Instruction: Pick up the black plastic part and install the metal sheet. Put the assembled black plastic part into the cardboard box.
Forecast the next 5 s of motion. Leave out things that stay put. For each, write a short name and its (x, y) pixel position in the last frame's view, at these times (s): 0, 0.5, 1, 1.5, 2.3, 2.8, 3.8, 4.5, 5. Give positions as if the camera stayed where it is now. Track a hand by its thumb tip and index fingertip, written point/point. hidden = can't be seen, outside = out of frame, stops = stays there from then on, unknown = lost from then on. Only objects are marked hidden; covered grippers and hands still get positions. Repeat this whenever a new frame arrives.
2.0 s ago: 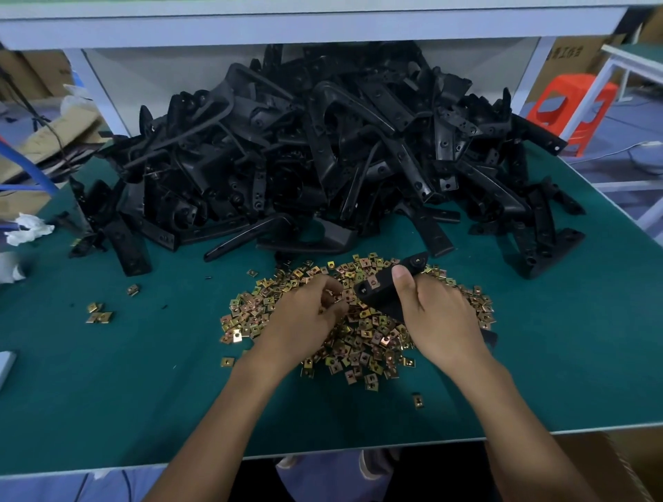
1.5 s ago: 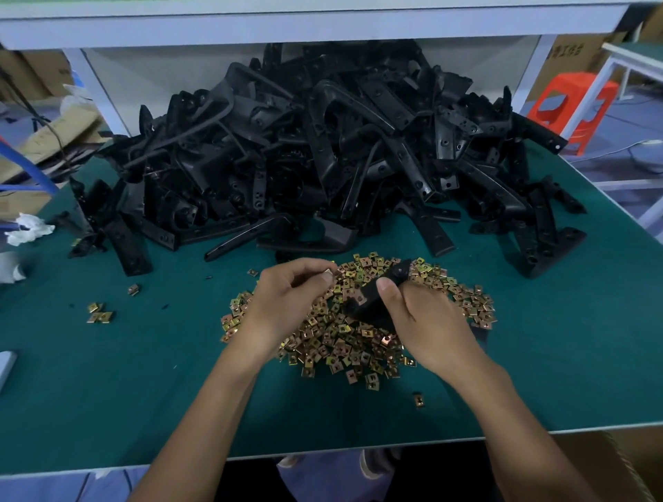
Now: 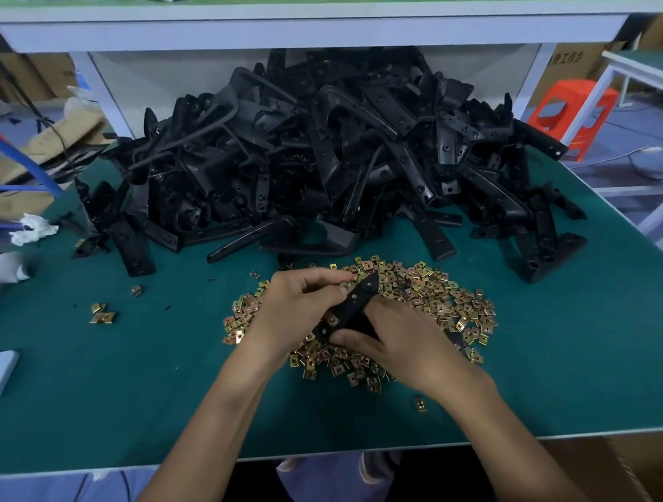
black plastic handle part: (352, 311) (361, 294) (357, 295) (358, 294) (400, 296) outside hidden hidden hidden
black plastic handle part: (551, 258) (551, 258) (551, 258) (551, 258) (551, 258) (551, 258) (561, 246) (407, 270) (379, 323)
small brass metal clip: (347, 286) (353, 283) (358, 290) (361, 287) (409, 284) outside hidden hidden hidden
left hand: (344, 289)/(356, 277) (363, 305)/(359, 266) (357, 300)/(365, 268) (364, 298)/(365, 273) (396, 310)/(395, 277) (482, 380)/(510, 357) (401, 341)/(413, 316) (423, 281)/(414, 281) (355, 304)/(360, 333)
right hand: (336, 335)/(352, 318) (339, 320)/(344, 310) (340, 320)/(348, 314) (342, 318)/(348, 314) (383, 320)/(401, 320) outside (497, 266)/(526, 249) (373, 318)/(393, 261) (361, 351)/(398, 352)

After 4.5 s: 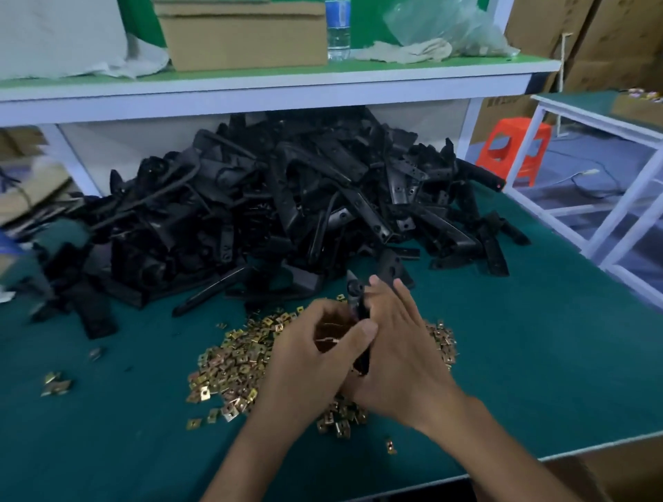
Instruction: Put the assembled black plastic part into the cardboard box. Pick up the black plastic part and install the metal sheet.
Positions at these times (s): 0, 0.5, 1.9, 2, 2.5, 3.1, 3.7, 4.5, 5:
black plastic handle part: (358, 311) (337, 366) (333, 353) (335, 353) (333, 353) (336, 349) (343, 331) (336, 329) (336, 330)
small brass metal clip: hidden hidden hidden hidden hidden (301, 317) (309, 328) (307, 333) (313, 337)
left hand: (368, 322)/(362, 322) (314, 348)/(322, 376) (296, 309)/(298, 305) (297, 318)/(296, 312) (293, 315)/(294, 320) (302, 319)/(299, 313) (304, 327)/(311, 317) (327, 355)/(314, 313) (321, 350)/(314, 319)
right hand: (329, 361)/(348, 302) (316, 397)/(359, 393) (330, 347)/(357, 379) (329, 348)/(357, 379) (325, 347)/(356, 380) (331, 340)/(359, 373) (347, 321)/(364, 358) (336, 323)/(352, 358) (332, 327)/(344, 353)

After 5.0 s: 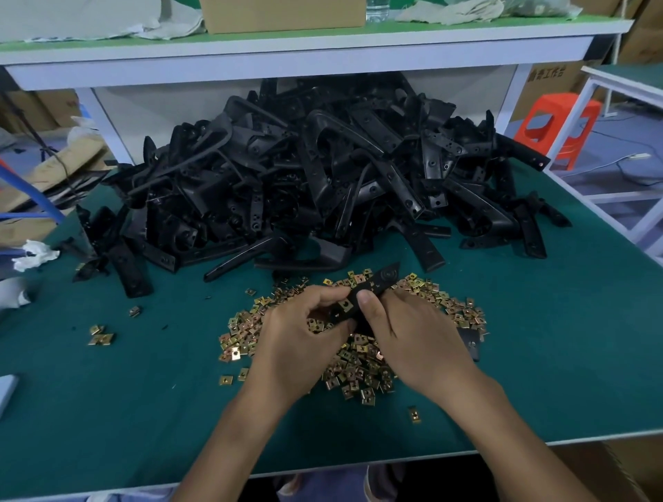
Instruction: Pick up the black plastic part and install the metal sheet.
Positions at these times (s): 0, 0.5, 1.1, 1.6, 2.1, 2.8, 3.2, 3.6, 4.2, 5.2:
black plastic handle part: (368, 300) (370, 301) (410, 287) (399, 302) (387, 307) (382, 311) (375, 314) (354, 328) (349, 328) (354, 320)
small brass metal clip: (345, 305) (349, 305) (394, 278) (381, 297) (370, 306) (365, 309) (358, 314) (337, 342) (332, 342) (331, 326)
small brass metal clip: hidden hidden hidden hidden (322, 300) (314, 292) (322, 287) (339, 291) (345, 301) (351, 307)
left hand: (353, 319)/(347, 288) (360, 319)/(352, 301) (316, 308)/(325, 302) (346, 329)/(346, 331) (315, 301)/(325, 291) (309, 293)/(317, 290) (317, 291)/(325, 277) (335, 289)/(341, 283) (339, 300)/(348, 294) (354, 320)/(349, 301)
right hand: (366, 295)/(375, 323) (372, 297)/(381, 329) (413, 269)/(422, 309) (400, 289)/(413, 325) (390, 294)/(401, 333) (384, 298)/(398, 336) (378, 303)/(391, 339) (351, 323)/(375, 352) (347, 323)/(381, 353) (329, 360)/(352, 331)

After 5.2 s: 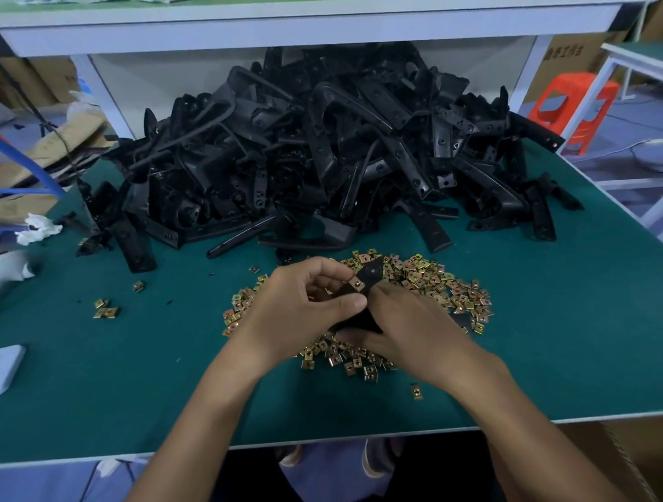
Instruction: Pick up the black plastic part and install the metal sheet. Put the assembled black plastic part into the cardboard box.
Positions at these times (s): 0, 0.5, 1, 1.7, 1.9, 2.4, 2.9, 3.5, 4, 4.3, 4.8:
black plastic handle part: (359, 297) (360, 289) (368, 275) (363, 293) (360, 295) (361, 298) (377, 280) (536, 347) outside outside hidden
small brass metal clip: (336, 303) (336, 296) (347, 276) hidden hidden hidden (356, 280) (513, 326) outside hidden hidden
small brass metal clip: (356, 284) (365, 274) (378, 258) (364, 274) (360, 278) (362, 281) (392, 266) (559, 330) outside hidden hidden
left hand: (359, 297)/(355, 278) (360, 300)/(362, 266) (356, 291)/(355, 266) (360, 261)/(370, 253) (353, 255)/(357, 241) (356, 269)/(353, 246) (360, 300)/(358, 275) (522, 350)/(523, 323) outside (607, 445)/(642, 452) (412, 362)/(434, 357)
right hand: (333, 336)/(357, 309) (335, 324)/(350, 292) (342, 308)/(359, 280) (326, 324)/(350, 294) (324, 326)/(349, 298) (326, 331)/(351, 302) (348, 312)/(363, 291) (508, 391)/(535, 350) outside outside (580, 287)/(574, 284)

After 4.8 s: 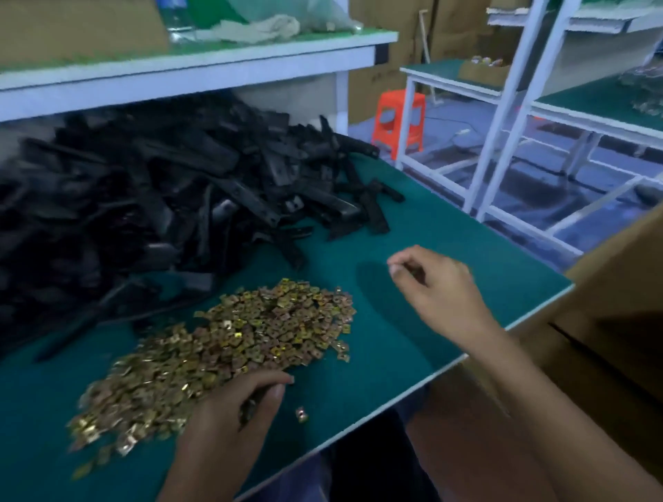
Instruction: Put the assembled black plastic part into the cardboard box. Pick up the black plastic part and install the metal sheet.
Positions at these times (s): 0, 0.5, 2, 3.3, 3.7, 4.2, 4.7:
black plastic handle part: (287, 249) (288, 237) (275, 362) (236, 346) (228, 349) (222, 350) (220, 348)
small brass metal clip: hidden hidden hidden (172, 336) (186, 353) (186, 357) (186, 364)
left hand: (282, 389)/(295, 376) (217, 406)/(225, 386) (231, 331)/(237, 319) (160, 342)/(170, 328) (180, 359)/(182, 352) (183, 359)/(184, 350) (183, 364)/(183, 361)
right hand: (395, 270)/(392, 269) (283, 251)/(295, 247) (254, 379)/(279, 325) (223, 368)/(231, 319) (218, 365)/(222, 316) (218, 365)/(214, 315) (213, 369)/(208, 318)

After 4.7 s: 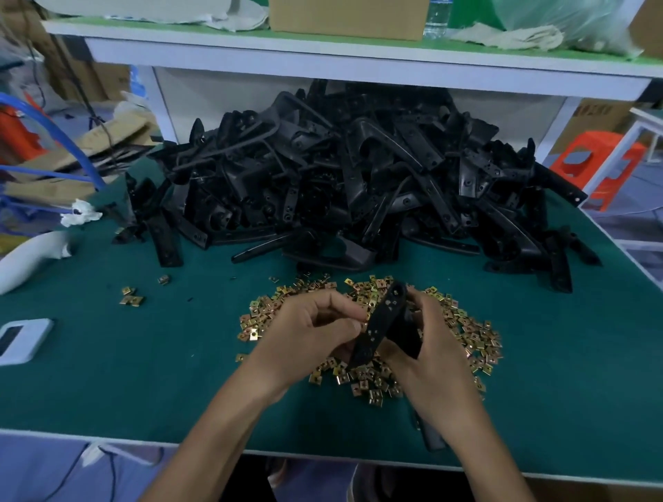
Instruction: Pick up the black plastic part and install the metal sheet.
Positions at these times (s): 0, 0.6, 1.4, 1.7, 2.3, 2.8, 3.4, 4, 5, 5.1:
black plastic handle part: (387, 326) (372, 348) (383, 320) (383, 326) (390, 337) (391, 336) (387, 337) (400, 339) (374, 338) (374, 337)
small brass metal clip: (364, 326) (347, 353) (360, 322) (364, 331) (375, 340) (373, 339) (369, 341) (401, 325) (354, 349) (353, 349)
left hand: (357, 323)/(367, 323) (343, 353)/(334, 334) (375, 339)/(362, 334) (371, 340)/(359, 337) (330, 309)/(321, 298) (321, 301)/(319, 294) (317, 287)/(339, 292) (356, 308)/(371, 303) (354, 303)/(364, 294) (357, 306)/(367, 296)
right hand: (370, 339)/(393, 296) (358, 368)/(368, 316) (369, 334)/(403, 299) (368, 344)/(396, 293) (375, 347)/(400, 308) (377, 348)/(398, 309) (367, 345)/(393, 303) (363, 323)/(386, 308) (361, 348)/(370, 292) (359, 346)/(367, 293)

